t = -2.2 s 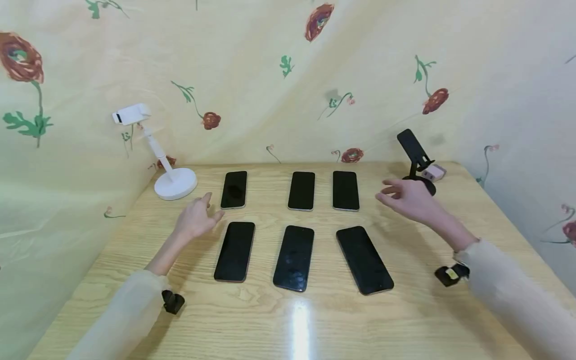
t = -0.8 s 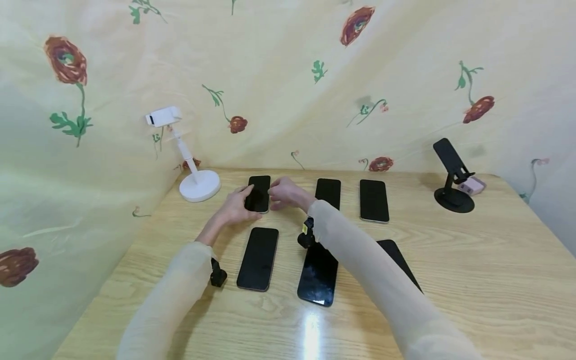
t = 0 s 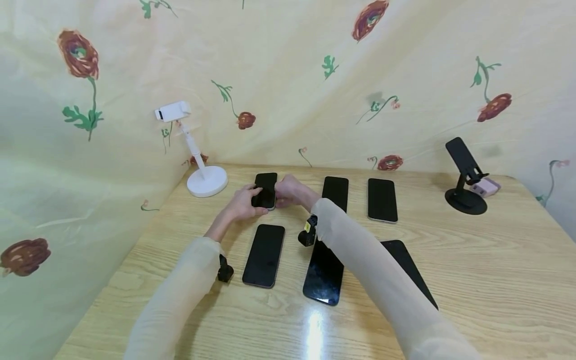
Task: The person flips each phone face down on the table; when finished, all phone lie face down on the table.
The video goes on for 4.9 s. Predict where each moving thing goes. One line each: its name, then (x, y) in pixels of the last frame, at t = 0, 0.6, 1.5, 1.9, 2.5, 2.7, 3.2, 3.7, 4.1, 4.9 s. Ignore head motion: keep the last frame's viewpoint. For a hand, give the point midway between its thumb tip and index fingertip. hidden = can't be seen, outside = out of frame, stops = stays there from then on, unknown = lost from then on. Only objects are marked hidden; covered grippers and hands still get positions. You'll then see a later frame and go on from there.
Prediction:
left hand: (273, 198) (274, 198) (277, 194) (275, 191) (271, 190) (269, 190) (267, 191) stops
right hand: (283, 191) (284, 195) (282, 188) (277, 188) (270, 187) (269, 186) (268, 189) (268, 191) (267, 191) (271, 194)

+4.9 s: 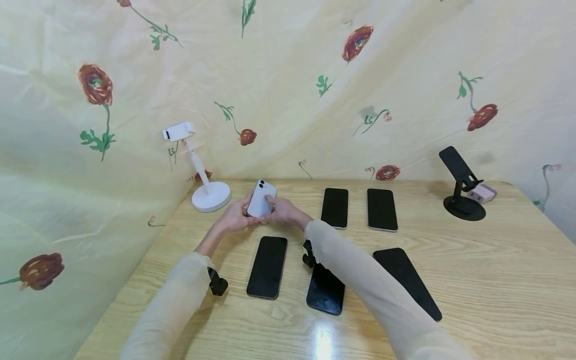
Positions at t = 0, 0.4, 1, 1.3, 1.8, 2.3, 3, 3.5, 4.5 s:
left hand: (265, 205) (265, 207) (265, 210) (265, 211) (265, 211) (266, 212) (271, 207) (330, 211) (344, 215)
right hand: (273, 205) (273, 207) (273, 208) (274, 208) (274, 209) (275, 210) (331, 189) (359, 194) (358, 202)

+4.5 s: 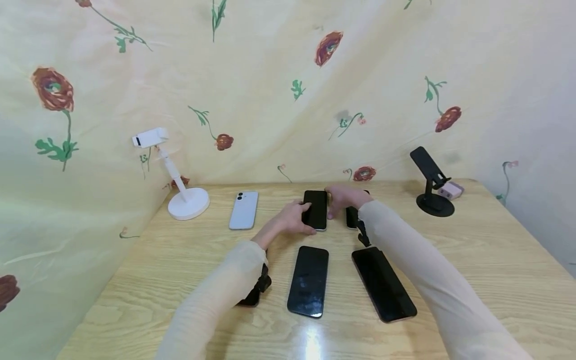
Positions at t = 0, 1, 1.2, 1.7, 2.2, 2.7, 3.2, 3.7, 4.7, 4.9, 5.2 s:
white-backed smartphone: (315, 210) (315, 210) (315, 210) (314, 206) (313, 204) (311, 202) (307, 201) (303, 201) (299, 203) stops
left hand: (323, 216) (322, 217) (322, 216) (322, 214) (324, 212) (321, 209) (317, 207) (313, 207) (310, 206) stops
right hand: (336, 203) (336, 204) (336, 202) (335, 199) (329, 194) (326, 192) (318, 193) (314, 194) (311, 198) stops

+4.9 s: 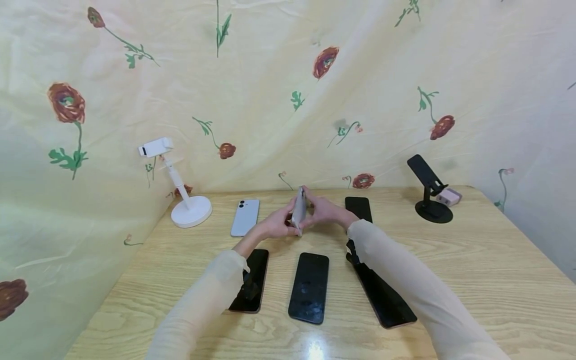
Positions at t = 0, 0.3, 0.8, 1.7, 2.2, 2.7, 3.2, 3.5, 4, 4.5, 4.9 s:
left hand: (309, 212) (308, 212) (305, 213) (302, 219) (301, 222) (300, 229) (299, 231) (299, 233) (299, 234) (342, 222) (362, 224)
right hand: (310, 205) (309, 207) (308, 209) (308, 215) (307, 216) unknown

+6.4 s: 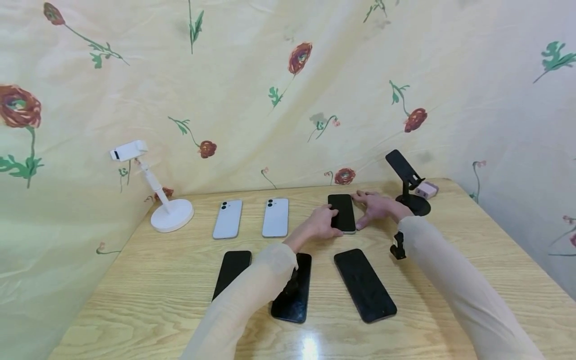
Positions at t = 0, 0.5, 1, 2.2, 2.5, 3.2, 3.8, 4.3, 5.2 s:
white-backed smartphone: (342, 213) (341, 212) (340, 208) (334, 203) (334, 203) (328, 203) (330, 208) (327, 210) (326, 211)
left hand: (350, 220) (351, 219) (354, 216) (348, 211) (345, 210) (339, 208) (335, 210) (332, 215) (330, 219)
right hand: (362, 210) (362, 208) (361, 205) (349, 195) (346, 195) (339, 196) (336, 203) (337, 211) (336, 214)

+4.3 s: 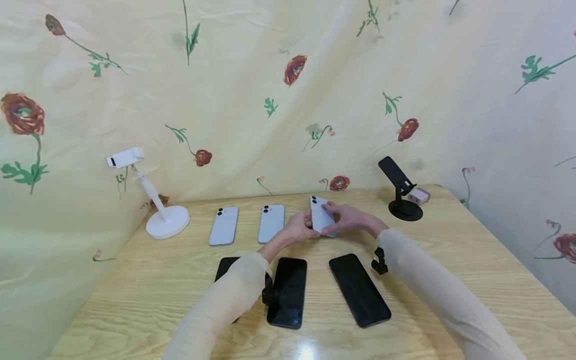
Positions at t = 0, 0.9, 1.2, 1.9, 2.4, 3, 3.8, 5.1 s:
black smartphone with reddish edge: (225, 268) (225, 268) (225, 268) (225, 268) (225, 268) (225, 268) (206, 294) (206, 295)
left hand: (327, 221) (325, 225) (325, 225) (324, 229) (295, 241) (231, 278) (239, 294) (241, 298)
right hand: (332, 217) (331, 220) (331, 220) (331, 221) (327, 218) (280, 253) (254, 268) (249, 272)

